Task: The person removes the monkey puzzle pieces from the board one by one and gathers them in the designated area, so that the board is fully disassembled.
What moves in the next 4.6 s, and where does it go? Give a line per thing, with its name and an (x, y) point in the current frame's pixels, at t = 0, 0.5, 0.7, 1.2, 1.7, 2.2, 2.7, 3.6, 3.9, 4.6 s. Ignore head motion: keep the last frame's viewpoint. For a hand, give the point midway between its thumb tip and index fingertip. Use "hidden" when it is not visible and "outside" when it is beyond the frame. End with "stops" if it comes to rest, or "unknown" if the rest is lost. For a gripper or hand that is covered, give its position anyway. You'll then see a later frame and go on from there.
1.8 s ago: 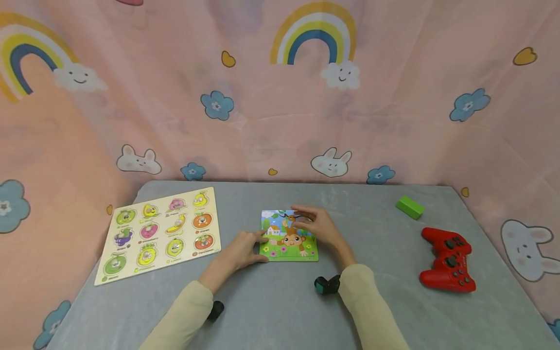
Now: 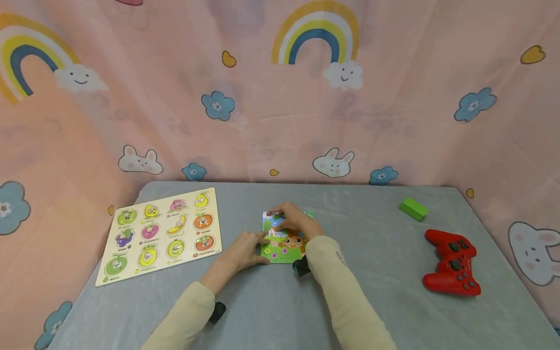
jigsaw corner piece with cloud and treetop: (272, 220) (273, 220) (273, 221) (275, 220) (282, 220) (296, 220) (309, 220) (328, 216) stops
right hand: (278, 222) (279, 221) (280, 220) (285, 218) (295, 217) (308, 218) (321, 217) (341, 214) (340, 210) (338, 210)

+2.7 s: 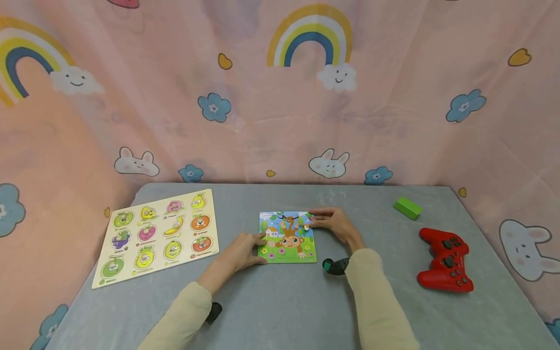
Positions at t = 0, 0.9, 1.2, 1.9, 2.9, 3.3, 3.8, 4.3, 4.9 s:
jigsaw corner piece with cloud and treetop: (305, 220) (324, 216) (323, 212) stops
right hand: (317, 217) (337, 214) (336, 210) (334, 209) (335, 209) (341, 207) (322, 211) (306, 213) (296, 218)

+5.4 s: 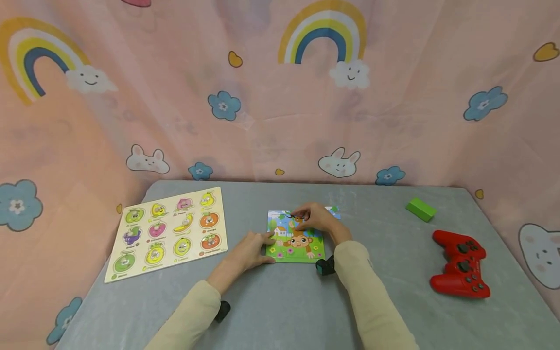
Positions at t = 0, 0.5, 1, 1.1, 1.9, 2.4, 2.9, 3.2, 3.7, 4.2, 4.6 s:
jigsaw edge piece with monkey tail: (293, 218) (295, 219) (295, 220) (294, 220) (294, 216) (301, 216) (311, 216) (317, 214) (329, 214) (343, 214) (352, 213)
right hand: (301, 221) (300, 221) (300, 221) (300, 221) (303, 217) (312, 215) (320, 215) (327, 214) (340, 214) (354, 213) (364, 212)

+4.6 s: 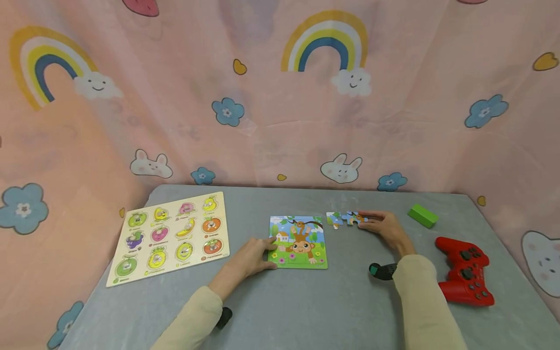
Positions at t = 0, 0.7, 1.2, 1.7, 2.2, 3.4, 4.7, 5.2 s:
right hand: (365, 218) (365, 217) (364, 217) (368, 216) (373, 213) (349, 221) (319, 229) (319, 228)

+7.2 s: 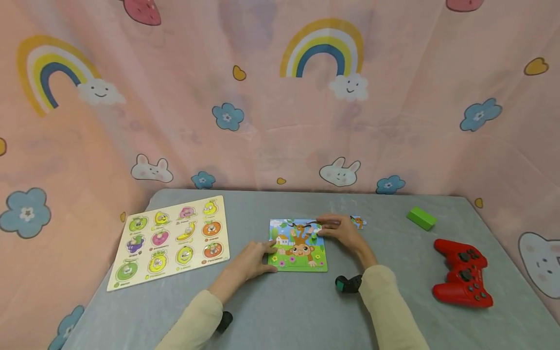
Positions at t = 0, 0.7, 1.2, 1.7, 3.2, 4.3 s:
jigsaw corner piece with branch and leaves: (313, 227) (321, 229) (331, 230) (344, 230) (376, 223) (377, 223)
right hand: (325, 225) (335, 226) (344, 227) (356, 227) (388, 221) (393, 214)

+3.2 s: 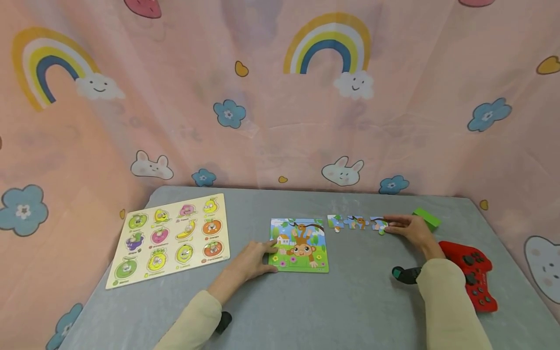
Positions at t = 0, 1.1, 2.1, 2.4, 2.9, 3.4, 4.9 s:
right hand: (391, 222) (397, 215) (361, 228) (338, 234) (308, 231) (291, 238) (294, 243)

